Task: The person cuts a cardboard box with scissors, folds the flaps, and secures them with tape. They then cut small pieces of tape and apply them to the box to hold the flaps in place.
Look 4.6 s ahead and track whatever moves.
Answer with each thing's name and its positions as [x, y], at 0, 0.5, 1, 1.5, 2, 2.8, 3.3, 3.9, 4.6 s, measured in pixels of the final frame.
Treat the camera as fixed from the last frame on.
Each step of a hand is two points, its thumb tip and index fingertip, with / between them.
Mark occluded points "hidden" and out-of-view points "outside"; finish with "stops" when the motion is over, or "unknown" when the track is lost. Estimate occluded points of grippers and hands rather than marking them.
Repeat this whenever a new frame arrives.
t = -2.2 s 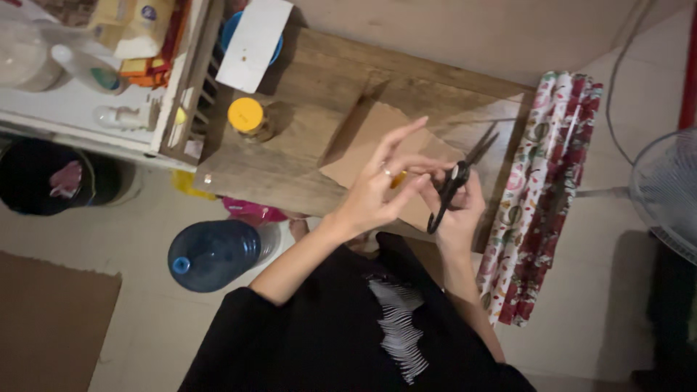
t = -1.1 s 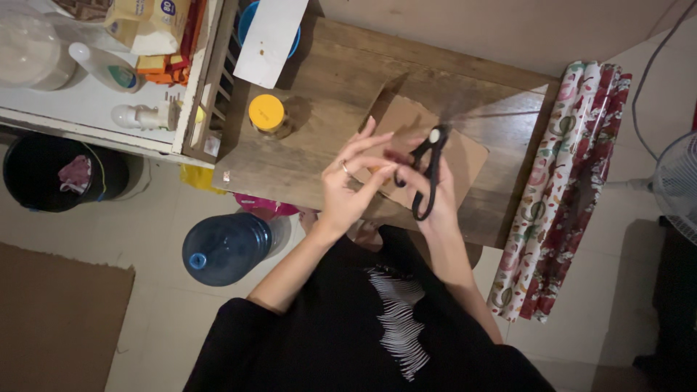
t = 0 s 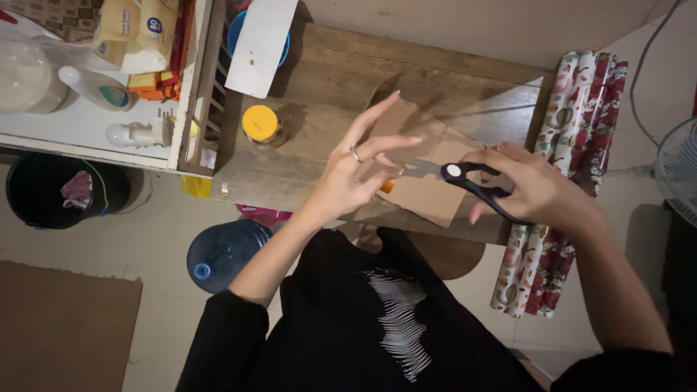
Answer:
black-handled scissors: [453, 172] [428, 166] [414, 140] [315, 100] [309, 110] stops
small roll of tape: [387, 185] [378, 185] [345, 170] [282, 185] [269, 184] [283, 184] [295, 183] [309, 182] [309, 182]
left hand: [392, 173]/[414, 146] [376, 173]/[385, 149] [345, 169]/[340, 123] [264, 179]/[247, 150] [236, 174]/[215, 145] [239, 175]/[215, 146] [209, 162]/[220, 138] [247, 153]/[274, 134] [376, 135]/[362, 95]
right hand: [467, 220]/[462, 161] [454, 188]/[440, 154] [404, 169]/[399, 148] [312, 116]/[322, 117] [306, 134]/[316, 131] [275, 197]/[278, 183] [300, 200]/[306, 183] [289, 148]/[287, 142] [453, 184]/[473, 173]

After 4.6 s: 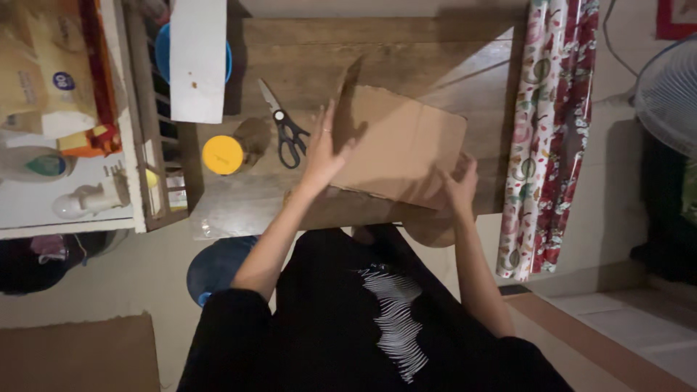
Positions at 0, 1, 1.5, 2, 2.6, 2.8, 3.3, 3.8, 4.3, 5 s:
brown cardboard box: [394, 145] [373, 137] stops
left hand: [351, 140]/[328, 100] [385, 146]/[364, 119] [387, 150]/[366, 121] [386, 152]/[365, 123] [386, 150]/[353, 123] [385, 149]/[352, 123] [386, 149]/[352, 123] [386, 148]/[354, 122] [384, 149]/[360, 122] [384, 148]/[361, 122]
right hand: [439, 171]/[457, 155] [380, 172]/[412, 136] [381, 178]/[406, 138] [392, 125]/[392, 132] [373, 126]/[374, 127] [375, 129]/[376, 128] [378, 131]/[381, 127] [373, 134]/[383, 132] [371, 135]/[385, 126] [369, 133]/[386, 113]

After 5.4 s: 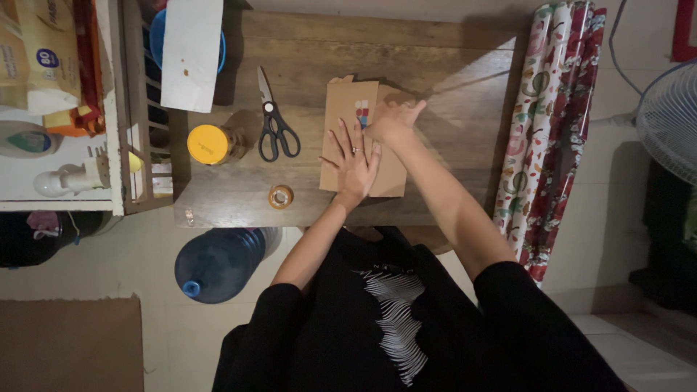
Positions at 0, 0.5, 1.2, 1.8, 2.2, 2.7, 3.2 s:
left hand: [379, 148]/[355, 122] [380, 148]/[355, 122] [380, 149]/[355, 122] [382, 152]/[350, 120] [320, 155]/[318, 144] [229, 187]/[210, 164] [205, 192]/[201, 151]
right hand: [365, 134]/[383, 111] [368, 135]/[384, 109] [371, 134]/[384, 133] [418, 136]/[418, 127] [395, 160]/[400, 135] [289, 156]/[286, 141] [259, 155]/[261, 151]

